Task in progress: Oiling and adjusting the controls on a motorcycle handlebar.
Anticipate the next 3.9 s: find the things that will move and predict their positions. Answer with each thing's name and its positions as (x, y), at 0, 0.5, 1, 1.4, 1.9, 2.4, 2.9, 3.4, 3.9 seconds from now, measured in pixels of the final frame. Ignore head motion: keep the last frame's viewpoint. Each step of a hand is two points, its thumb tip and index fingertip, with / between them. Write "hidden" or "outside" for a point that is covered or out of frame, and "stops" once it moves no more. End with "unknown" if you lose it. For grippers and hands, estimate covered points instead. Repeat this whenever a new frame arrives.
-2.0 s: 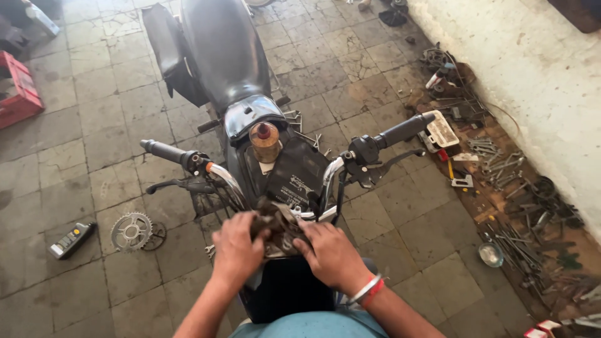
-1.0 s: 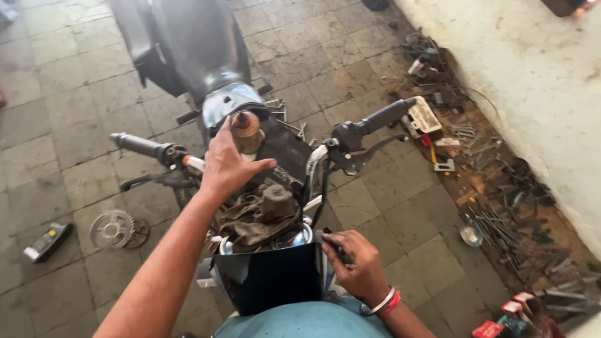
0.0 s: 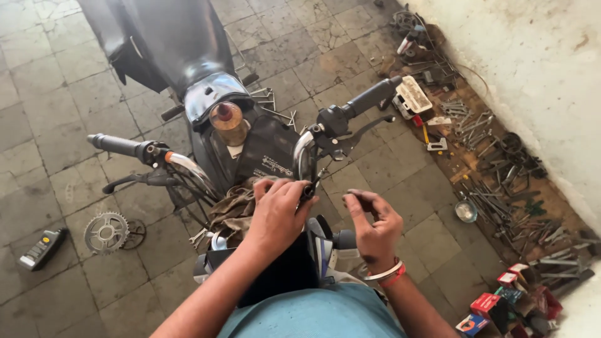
oil bottle with red nozzle: (229, 124) (229, 124) (229, 124) (229, 124) (238, 102) (414, 182) (407, 137) (380, 140) (374, 137)
black control cable: (311, 189) (294, 199) hidden hidden hidden hidden hidden hidden hidden
black clutch lever: (364, 131) (364, 131) (373, 133) (389, 128) (389, 128) (389, 128) (351, 139) hidden hidden
left hand: (314, 199)/(305, 184) (304, 199)/(295, 188) (253, 161)/(245, 145) (255, 123)/(191, 125) (254, 111)/(217, 99) (423, 210)/(382, 161) (376, 135)/(371, 128) (361, 143)/(361, 139) (356, 134)/(360, 130)
right hand: (352, 198)/(353, 192) (381, 154)/(366, 125) (384, 149)/(376, 129) (402, 186)/(401, 173) (422, 178)/(424, 165) (405, 203)/(416, 155) (410, 157)/(406, 119) (395, 149)/(391, 130) (388, 146)/(388, 128)

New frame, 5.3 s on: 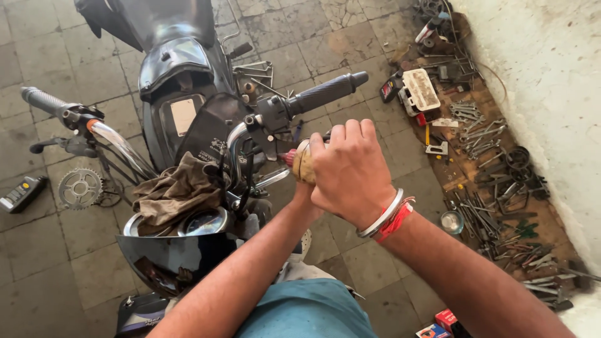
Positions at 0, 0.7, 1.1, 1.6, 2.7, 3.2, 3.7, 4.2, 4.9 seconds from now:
brown cloth rag: (178, 193) (178, 193) (178, 193) (178, 193) (178, 193) (178, 193) (178, 193) (178, 193) (207, 196)
oil bottle with red nozzle: (305, 161) (330, 159) (382, 184) (395, 183) (401, 180) (403, 180) (401, 182) (385, 198) (270, 224)
black clutch lever: hidden hidden (326, 127) (323, 141) (325, 141) (325, 133) (325, 130) (313, 132) (313, 132)
left hand: (313, 148)/(327, 142) (336, 141)/(341, 142) (325, 131)/(338, 133) (330, 135)/(344, 135) (336, 150)/(347, 142) (334, 144)/(350, 133) (336, 143)/(352, 130) (288, 169)/(302, 157) (203, 203)/(189, 186)
right hand: (324, 177)/(324, 147) (340, 171)/(338, 135) (373, 207)/(389, 154) (380, 205)/(409, 153) (381, 197)/(418, 148) (381, 198)/(419, 149) (379, 200)/(418, 150) (361, 217)/(399, 170) (233, 252)/(273, 195)

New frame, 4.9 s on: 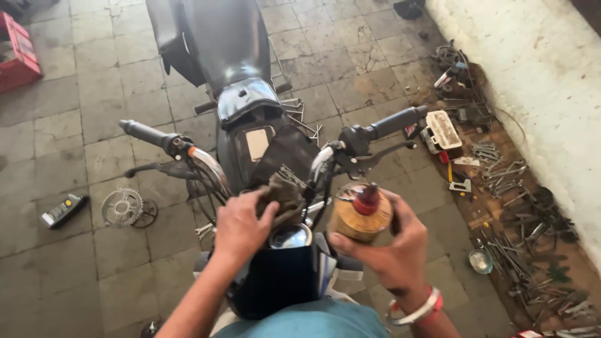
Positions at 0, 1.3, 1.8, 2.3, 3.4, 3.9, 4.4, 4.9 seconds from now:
brown cloth rag: (279, 199) hidden (259, 201) stops
oil bottle with red nozzle: (362, 216) (248, 114) stops
black control cable: hidden hidden (307, 192) (327, 200) (352, 218) (349, 216) stops
left hand: (276, 206)/(262, 190) (271, 216)/(261, 198) (312, 198)/(295, 172) (332, 206)/(327, 192) (391, 131)/(385, 118) (370, 160)/(370, 144) (371, 163)/(375, 150) (369, 158)/(373, 152)
right hand: (335, 236)/(366, 191) (219, 204)/(232, 176) (343, 253)/(347, 244) (360, 220)/(358, 214) (359, 194)/(347, 192) (347, 192)/(335, 190) (351, 189)/(339, 186) (351, 188)/(338, 186)

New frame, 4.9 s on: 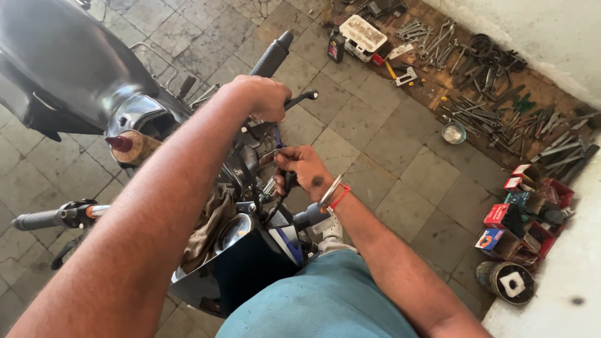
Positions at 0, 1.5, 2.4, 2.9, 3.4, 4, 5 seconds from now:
black control cable: (287, 182) (258, 180) (246, 178) (246, 171) (246, 177) (237, 175) (255, 153)
black clutch lever: (295, 100) (298, 97) (299, 94) (271, 100) stops
left hand: (275, 119)/(281, 108) (273, 119)/(272, 111) (274, 120)/(272, 115) (235, 179)/(224, 174) (253, 196)/(243, 196) (240, 194)/(233, 193) (243, 139)/(246, 157)
right hand: (276, 158)/(265, 164) (250, 159)/(246, 172) (246, 155)/(239, 164) (242, 153)/(235, 162) (239, 155)/(236, 161) (238, 151)/(234, 164) (269, 140)/(275, 126)

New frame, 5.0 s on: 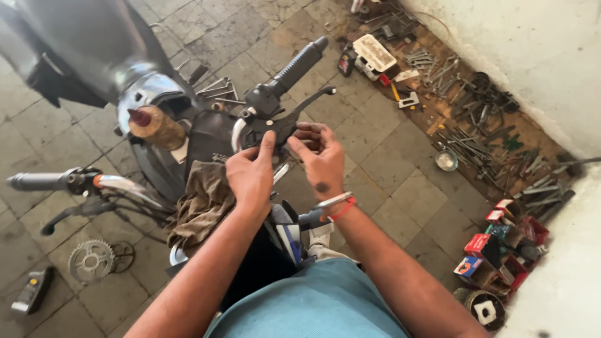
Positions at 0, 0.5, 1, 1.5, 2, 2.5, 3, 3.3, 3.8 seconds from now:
brown cloth rag: (202, 202) (213, 197) (247, 204) (224, 258) (204, 254) (217, 246) (195, 263) (161, 230) (215, 197)
black control cable: (280, 150) (269, 159) stops
chrome motorcycle handlebar: (208, 192) (208, 192) (208, 192) (208, 192) (208, 192) (208, 192) (237, 180) (231, 183) (223, 188)
left hand: (270, 135)/(267, 154) (219, 214)/(199, 197) (237, 203)/(247, 201) (239, 208)/(253, 229) (222, 232)/(258, 228) (37, 187)/(31, 182) (104, 147)/(95, 144) (102, 154)/(98, 158) (95, 199)/(88, 220)
right hand: (292, 141)/(300, 128) (311, 196)/(309, 190) (259, 250)/(256, 241) (249, 281)/(266, 267) (253, 252)/(220, 223) (265, 231)/(247, 203) (243, 259)/(240, 221) (225, 221)/(206, 198) (245, 183)/(234, 152)

